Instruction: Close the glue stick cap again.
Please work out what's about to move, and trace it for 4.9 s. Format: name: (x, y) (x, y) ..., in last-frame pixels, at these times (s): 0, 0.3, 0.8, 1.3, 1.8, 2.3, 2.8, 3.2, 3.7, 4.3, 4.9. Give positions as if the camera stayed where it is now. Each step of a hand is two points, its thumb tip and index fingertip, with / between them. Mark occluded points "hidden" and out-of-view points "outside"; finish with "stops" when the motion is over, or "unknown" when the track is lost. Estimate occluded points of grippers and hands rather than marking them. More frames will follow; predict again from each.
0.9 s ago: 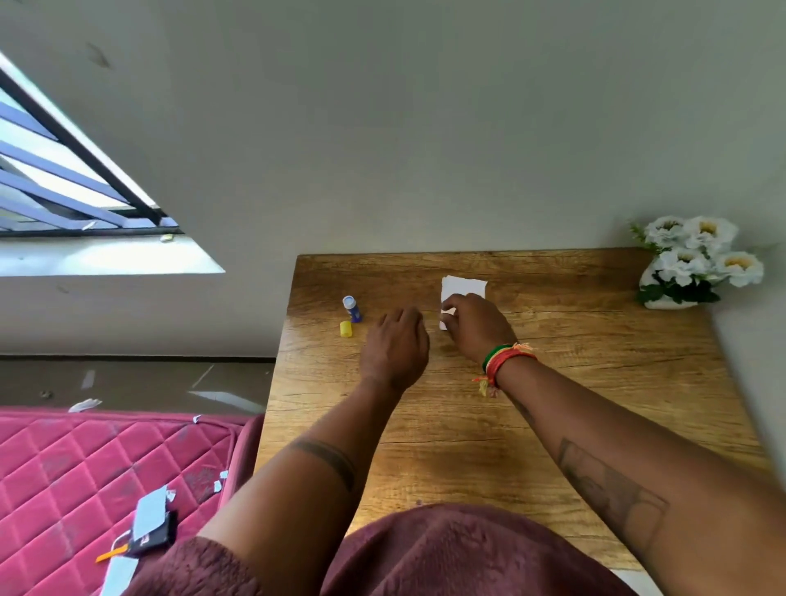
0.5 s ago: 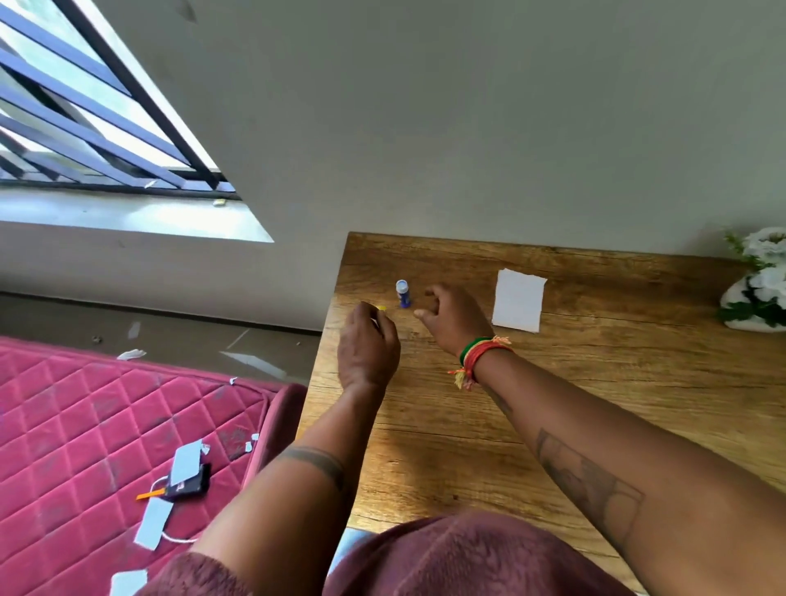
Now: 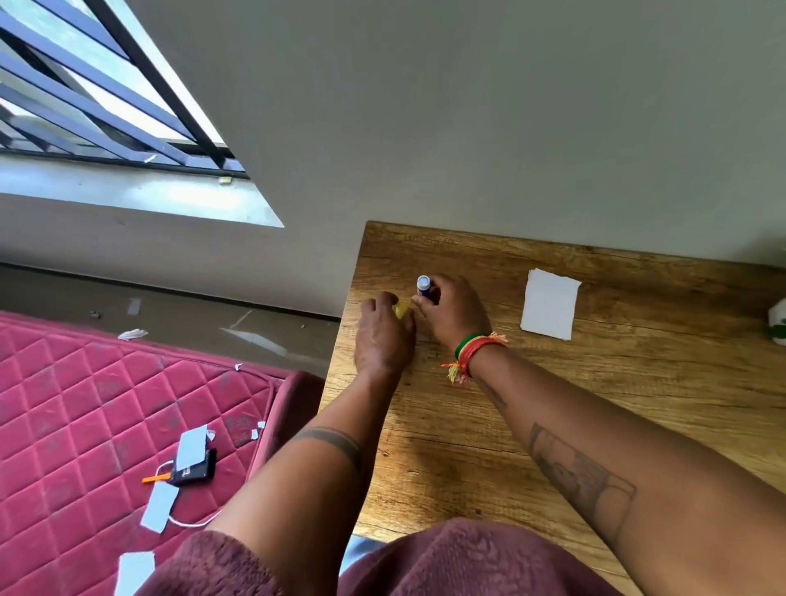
blue glue stick: (426, 289) (451, 277) (460, 286) (476, 268) (531, 254) (532, 273) (504, 284) (428, 289) (421, 297) (458, 287) (490, 292)
yellow glue stick cap: (402, 310) (424, 308) (436, 311) (436, 311) (436, 311) (436, 311) (436, 311) (436, 311) (431, 308) (478, 262) (495, 270)
left hand: (408, 310)/(395, 299) (432, 309)/(420, 295) (425, 306)/(419, 296) (481, 275)/(479, 266) (535, 258)/(525, 247) (533, 281)/(532, 272) (503, 293)/(506, 284) (431, 292)/(430, 292) (422, 302)/(427, 297) (457, 294)/(456, 286) (489, 292)/(493, 298)
right hand: (416, 298)/(425, 289) (436, 283)/(446, 275) (449, 294)/(453, 284) (474, 287)/(465, 277) (524, 282)/(519, 278) (525, 299)/(523, 295) (497, 313)/(502, 299) (480, 313)/(482, 300) (434, 295)/(425, 295) (479, 267)/(476, 255) (498, 314)/(495, 252)

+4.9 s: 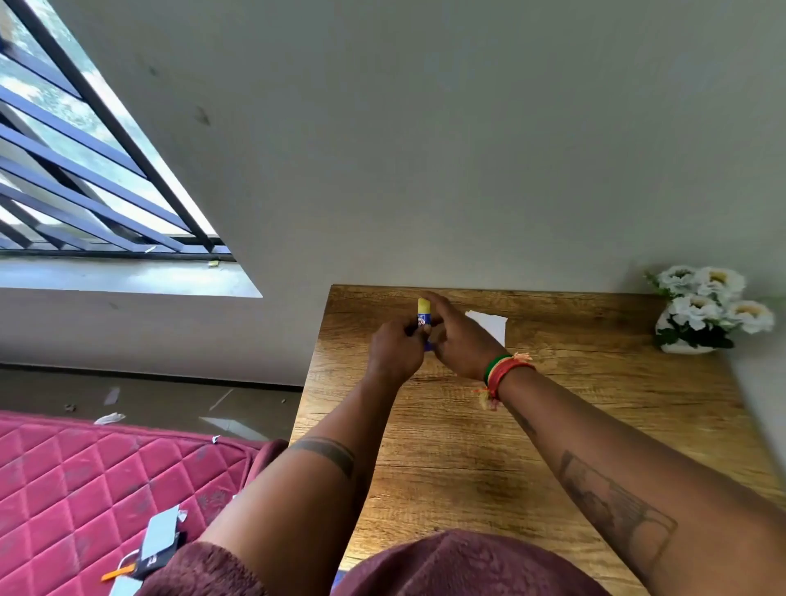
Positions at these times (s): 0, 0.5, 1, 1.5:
blue glue stick: (424, 324) (445, 334) (516, 327) (535, 334)
yellow glue stick cap: (424, 306) (443, 313) (517, 313) (537, 320)
left hand: (423, 325)/(428, 330) (446, 330)/(452, 333) (486, 328)/(481, 316) (497, 327)/(499, 319)
right hand: (431, 341)/(423, 292) (440, 359)/(442, 299) (507, 332)/(513, 323) (525, 338)/(537, 329)

